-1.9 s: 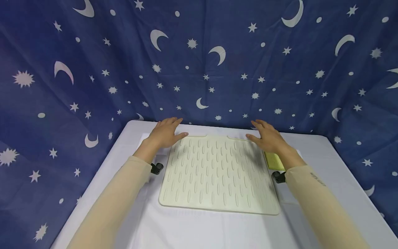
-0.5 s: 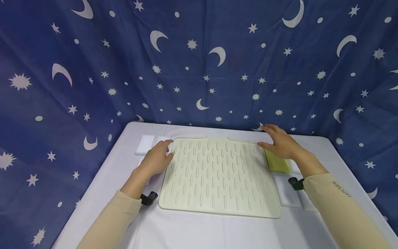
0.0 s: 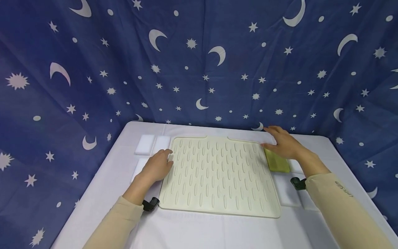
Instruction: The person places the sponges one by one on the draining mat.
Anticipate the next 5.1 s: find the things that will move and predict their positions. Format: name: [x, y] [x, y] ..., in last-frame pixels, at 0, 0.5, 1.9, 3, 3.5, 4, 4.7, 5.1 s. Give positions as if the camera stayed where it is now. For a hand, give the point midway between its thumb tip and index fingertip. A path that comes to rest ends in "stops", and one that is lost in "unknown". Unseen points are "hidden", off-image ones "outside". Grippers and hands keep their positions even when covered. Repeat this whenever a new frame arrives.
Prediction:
yellow sponge: [277, 161] [277, 161] [274, 158] [273, 158] [274, 157] [275, 155] [269, 154] [264, 153]
right hand: [261, 136] [264, 140] [271, 158] [269, 159] [271, 158] [272, 156] [266, 154] [261, 154]

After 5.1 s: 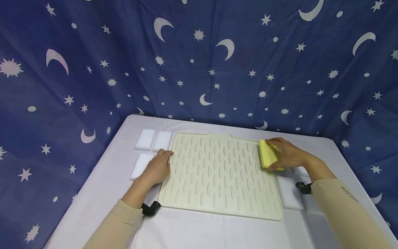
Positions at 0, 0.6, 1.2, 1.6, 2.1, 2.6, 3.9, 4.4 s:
yellow sponge: [269, 154] [264, 154] [259, 154] stops
right hand: [266, 154] [260, 154] [255, 153] [254, 154] [253, 154] [253, 154] [254, 155] [257, 156]

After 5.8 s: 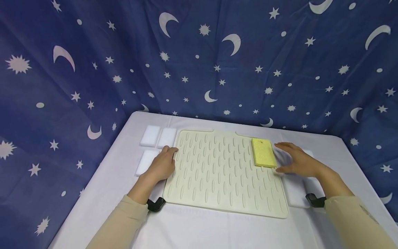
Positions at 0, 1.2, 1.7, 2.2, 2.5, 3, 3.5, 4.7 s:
white sponge: [296, 191] [296, 191] [296, 191] [296, 191] [296, 191] [296, 190] [295, 191] [291, 185]
right hand: [273, 157] [285, 174] [287, 182] [288, 188] [288, 190] [287, 191] [288, 190] [284, 185]

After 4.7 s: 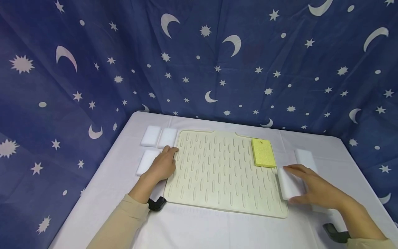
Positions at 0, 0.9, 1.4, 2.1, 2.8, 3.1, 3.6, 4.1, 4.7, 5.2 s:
white sponge: [291, 184] [282, 183] [276, 183] [272, 183] stops
right hand: [284, 184] [275, 183] [270, 183] [266, 184] [264, 184] [263, 184] [263, 184] [263, 184] [267, 184] [271, 185]

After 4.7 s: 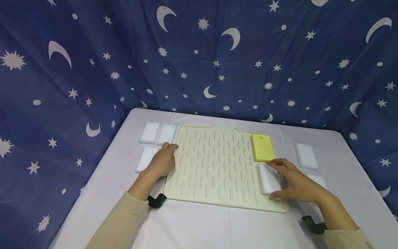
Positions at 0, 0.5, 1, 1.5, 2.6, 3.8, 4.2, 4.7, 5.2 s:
right hand: [266, 180] [270, 180] [277, 180] [285, 180] [298, 184] [314, 190] stops

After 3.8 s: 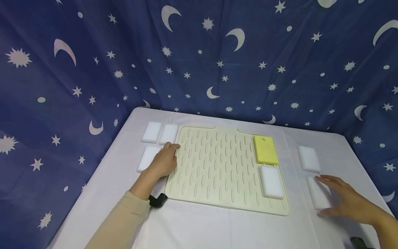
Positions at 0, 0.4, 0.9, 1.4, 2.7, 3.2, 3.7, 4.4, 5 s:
white sponge: [320, 193] [320, 193] [320, 193] [320, 193] [318, 190] [314, 188] [306, 185] [293, 180] [282, 177]
right hand: [317, 193] [319, 195] [318, 195] [317, 194] [314, 192] [309, 189] [301, 187] [288, 181] [278, 179]

